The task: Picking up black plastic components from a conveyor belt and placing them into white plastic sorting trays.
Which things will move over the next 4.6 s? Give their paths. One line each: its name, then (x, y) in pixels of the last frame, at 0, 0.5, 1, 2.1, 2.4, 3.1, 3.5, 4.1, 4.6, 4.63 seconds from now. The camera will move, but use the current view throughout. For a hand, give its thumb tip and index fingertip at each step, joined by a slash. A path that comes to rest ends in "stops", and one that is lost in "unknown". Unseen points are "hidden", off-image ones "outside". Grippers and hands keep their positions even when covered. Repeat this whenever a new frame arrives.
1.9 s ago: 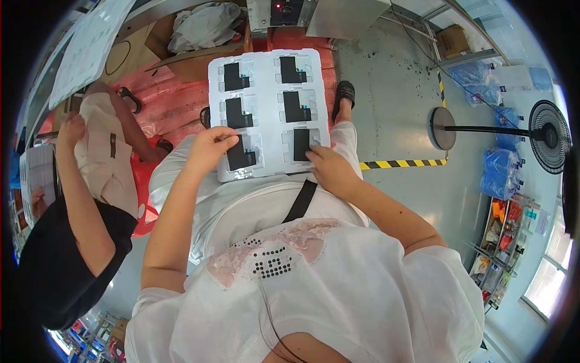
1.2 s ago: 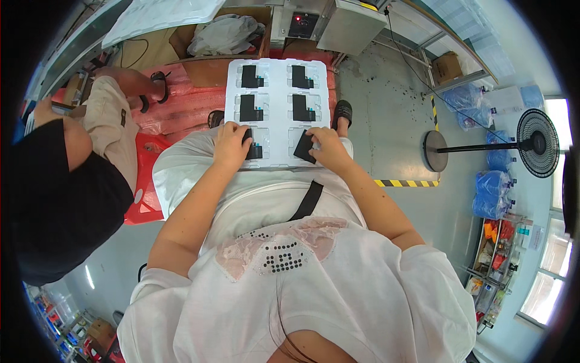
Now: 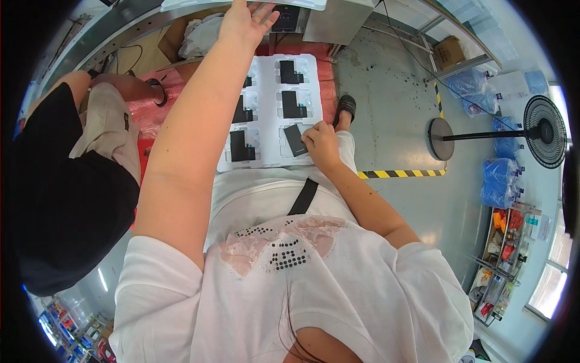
white plastic sorting tray: (245, 3) (288, 11) (220, 71) (268, 111) (270, 110) (264, 110) (271, 112) stops
black plastic component: hidden hidden hidden hidden outside outside outside outside (285, 52) (283, 53)
left hand: outside outside (125, 91)/(140, 79) (225, 120)/(218, 117) (225, 136)/(219, 137) (214, 141)/(206, 135) (193, 144)/(187, 136) outside outside outside
right hand: (304, 138)/(306, 136) (298, 143)/(306, 139) (301, 155)/(302, 139) (312, 115)/(322, 121) (313, 129)/(324, 131) (323, 127)/(333, 125) outside outside (291, 62)/(285, 56) (290, 60)/(283, 55)

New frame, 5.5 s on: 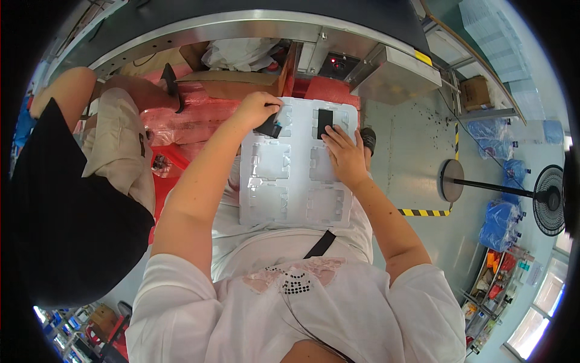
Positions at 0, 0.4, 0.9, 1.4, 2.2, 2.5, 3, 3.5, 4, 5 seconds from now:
black plastic component: (87, 32) (87, 32) (87, 32) outside (444, 120) (396, 151) (330, 169) stops
black plastic component: hidden hidden hidden outside outside (273, 5) (279, 90) (268, 161) (272, 167) (272, 167)
black plastic component: hidden hidden hidden outside outside outside outside outside outside (318, 202)
black plastic component: hidden hidden hidden outside outside outside outside outside (210, 61) (268, 201)
left hand: (277, 109)/(280, 104) (275, 120)/(276, 104) (271, 97)/(276, 90) (274, 118)/(281, 108) (356, 17)/(346, 8) outside (292, 69)/(294, 64) (268, 157)/(268, 140) outside (263, 186)/(271, 179)
right hand: (330, 150)/(325, 137) (331, 151)/(327, 135) (336, 112)/(336, 86) outside (447, 125)/(449, 111) (401, 151)/(403, 140) (334, 159)/(333, 142) (417, 57)/(419, 51) (406, 4)/(416, 3) (332, 221)/(324, 210)

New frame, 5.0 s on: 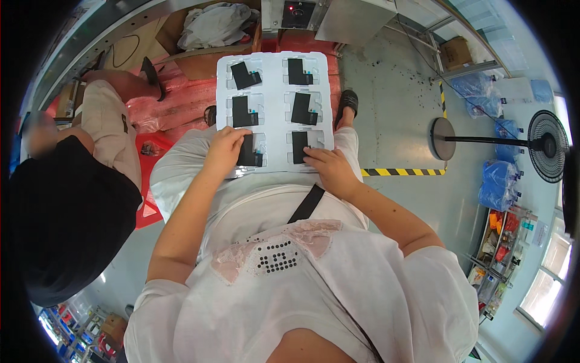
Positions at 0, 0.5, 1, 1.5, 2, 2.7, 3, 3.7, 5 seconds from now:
white plastic sorting tray: hidden hidden hidden hidden (90, 23) (90, 23) (90, 23) (90, 23) (232, 99)
left hand: (243, 138)/(250, 131) (249, 150)/(243, 129) (264, 105)/(249, 94) (256, 82)/(234, 72) (252, 87)/(246, 69) (254, 68)/(247, 64) (258, 74)/(254, 63) (252, 86)/(231, 64) (240, 110)/(245, 86)
right hand: (318, 168)/(308, 157) (315, 127)/(311, 115) (309, 133)/(308, 123) (309, 137)/(306, 127) (311, 138)/(308, 125) (314, 139)/(310, 123) (316, 139)/(312, 125) (314, 140)/(312, 123) (87, 170)/(82, 151)

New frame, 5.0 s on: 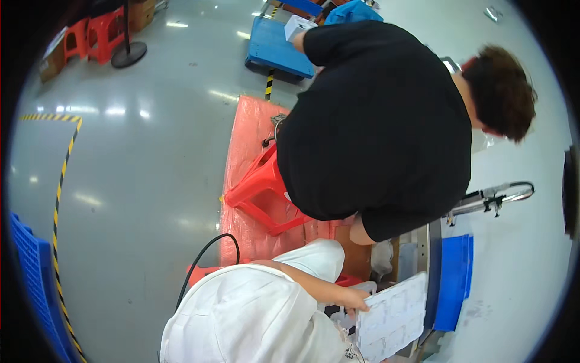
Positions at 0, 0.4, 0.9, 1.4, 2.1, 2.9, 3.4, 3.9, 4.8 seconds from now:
white plastic sorting tray: (391, 318) (348, 318) stops
black plastic component: hidden hidden hidden hidden hidden (463, 250) (463, 250) (463, 250) (446, 264)
left hand: (371, 312)/(375, 307) (331, 314)/(329, 314) (313, 297)/(314, 291) (311, 290)/(307, 280) (311, 286)/(308, 274) (319, 305)/(333, 290) (321, 307)/(334, 291) (371, 297)/(380, 286) (441, 259)/(442, 252)
right hand: (328, 149)/(342, 149) (337, 355)/(342, 352) (336, 344)/(332, 346) (330, 340)/(322, 343) (318, 334)/(315, 343) (332, 329)/(333, 340) stops

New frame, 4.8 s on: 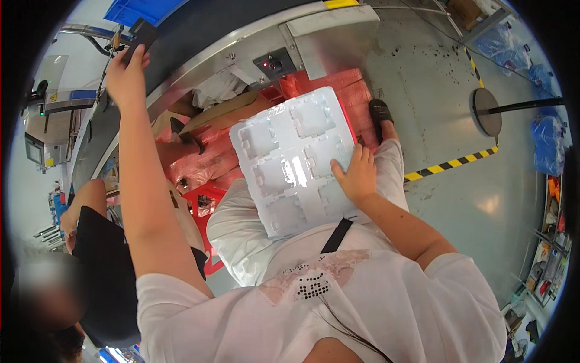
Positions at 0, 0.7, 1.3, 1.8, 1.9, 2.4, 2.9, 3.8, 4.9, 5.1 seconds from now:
black plastic component: (140, 39) (259, 141) stops
black plastic component: (113, 89) (113, 89) (113, 89) (156, 25) (173, 17) (241, 121) (314, 117) stops
black plastic component: hidden (91, 133) (91, 133) (91, 133) (91, 133) (161, 154) (227, 174) (273, 175) stops
black plastic component: hidden hidden hidden (88, 122) (88, 122) (88, 122) hidden hidden (327, 151) (335, 160)
black plastic component: hidden hidden hidden (76, 150) (76, 150) (76, 150) (76, 150) hidden hidden (227, 86)
left hand: (143, 47)/(135, 48) (248, 127)/(249, 119) (262, 135)/(237, 123) (167, 113)/(168, 112) (133, 73)/(130, 77) (157, 35)/(148, 43) (218, 153)/(221, 142) (286, 177)/(256, 158) (188, 12)/(179, 11) (198, 93)/(197, 80)
right hand: (336, 163)/(358, 148) (334, 161)/(356, 146) (338, 158)/(361, 141) (181, 0)/outside (191, 0)/outside (275, 115)/(262, 102) (325, 129)/(320, 110) (321, 148)/(322, 122) (329, 142)/(316, 143) (331, 148)/(314, 146)

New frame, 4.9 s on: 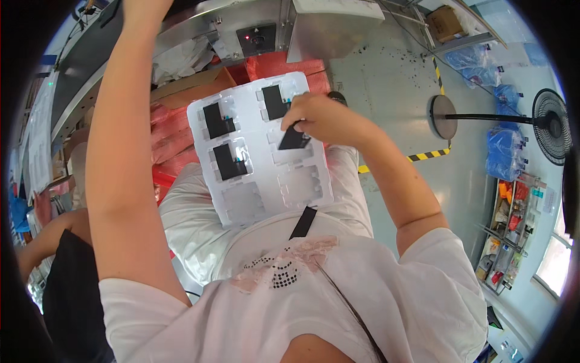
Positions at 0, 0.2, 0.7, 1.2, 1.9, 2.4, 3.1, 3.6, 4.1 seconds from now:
black plastic component: hidden (201, 54) (242, 205) (247, 197) (250, 199) (245, 211) (245, 211) hidden hidden
black plastic component: (110, 13) hidden hidden hidden hidden (306, 196) (305, 214) (305, 214) hidden
white plastic sorting tray: (41, 136) (41, 136) (41, 136) (41, 136) (41, 136) (41, 136) (204, 59) (259, 158) (262, 163)
left hand: outside (168, 58)/(169, 44) (235, 193)/(234, 180) (255, 204)/(240, 180) (250, 202)/(245, 184) (239, 183)/(227, 165) (165, 71)/(175, 60) (212, 164)/(204, 151) (213, 162)/(204, 146)
right hand: (296, 128)/(282, 128) (292, 135)/(275, 132) (300, 175)/(293, 154) (297, 160)/(294, 139) outside (307, 184)/(299, 167) (329, 189)/(327, 180) (311, 141)/(323, 120) (312, 160)/(328, 140)

